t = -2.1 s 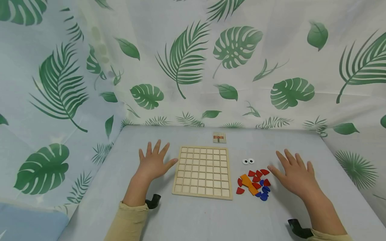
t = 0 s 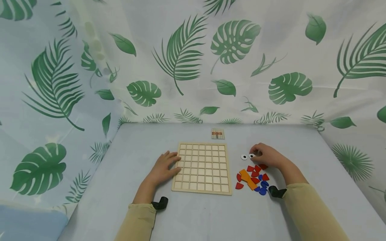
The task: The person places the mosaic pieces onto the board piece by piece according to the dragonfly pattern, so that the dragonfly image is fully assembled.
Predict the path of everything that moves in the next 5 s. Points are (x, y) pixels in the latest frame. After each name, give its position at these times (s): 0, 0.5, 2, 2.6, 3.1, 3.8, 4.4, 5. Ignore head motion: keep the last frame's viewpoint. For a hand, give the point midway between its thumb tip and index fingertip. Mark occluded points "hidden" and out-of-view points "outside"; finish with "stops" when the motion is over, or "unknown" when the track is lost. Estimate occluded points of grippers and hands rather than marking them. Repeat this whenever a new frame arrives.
white googly eye piece: (252, 156) (251, 153) (197, 149) (195, 150) stops
right hand: (256, 156) (255, 154) (202, 151) (200, 151) (201, 151) (220, 143) (248, 155) (249, 156)

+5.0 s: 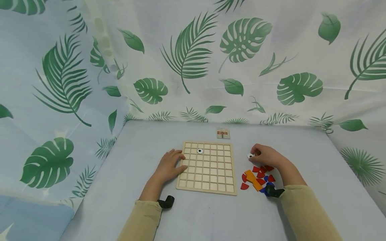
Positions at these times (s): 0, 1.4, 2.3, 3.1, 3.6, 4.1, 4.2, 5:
white googly eye piece: (250, 156) (252, 155) (229, 148) (207, 151) stops
right hand: (255, 157) (257, 157) (234, 150) (213, 151) (213, 152) (214, 151) (215, 150) (260, 154)

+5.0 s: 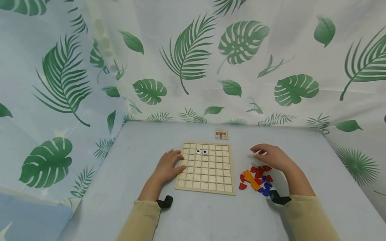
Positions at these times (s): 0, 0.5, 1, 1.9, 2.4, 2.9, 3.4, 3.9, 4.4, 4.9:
red quarter-circle mosaic piece: (267, 168) (267, 168) (267, 167) (267, 167) (265, 163) (242, 156) (221, 153) (209, 156) (206, 157) (204, 157)
right hand: (258, 154) (270, 165) (270, 168) (271, 167) (268, 163) (246, 157) (225, 154) (213, 156) (210, 157) (208, 157)

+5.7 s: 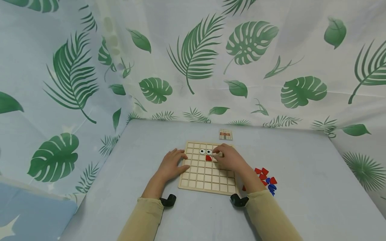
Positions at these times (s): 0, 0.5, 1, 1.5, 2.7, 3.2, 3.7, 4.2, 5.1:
red quarter-circle mosaic piece: (265, 171) (265, 171) (265, 171) (265, 171) (265, 170) (264, 170) (262, 167) (243, 159) (209, 156)
right hand: (220, 155) (244, 156) (264, 162) (270, 169) (270, 170) (270, 170) (268, 168) (249, 161) (215, 156)

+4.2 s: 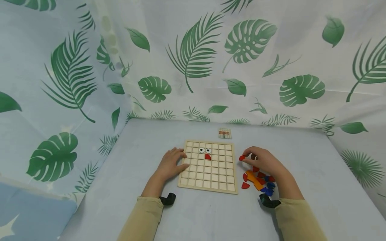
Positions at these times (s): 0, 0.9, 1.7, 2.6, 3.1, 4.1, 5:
red quarter-circle mosaic piece: (242, 158) (208, 154) (202, 156) stops
right hand: (248, 159) (215, 155) (208, 156) (208, 155) (208, 156) (228, 154) (260, 168)

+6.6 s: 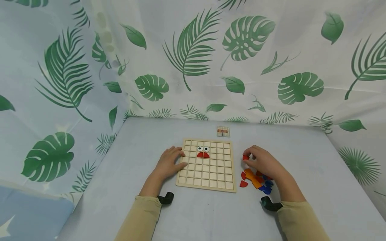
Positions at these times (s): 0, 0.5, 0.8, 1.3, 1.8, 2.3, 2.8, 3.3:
red quarter-circle mosaic piece: (245, 157) (226, 155) (215, 157) (207, 160) stops
right hand: (249, 159) (230, 158) (219, 159) (211, 161) (210, 162) (210, 161) (211, 160) (217, 156)

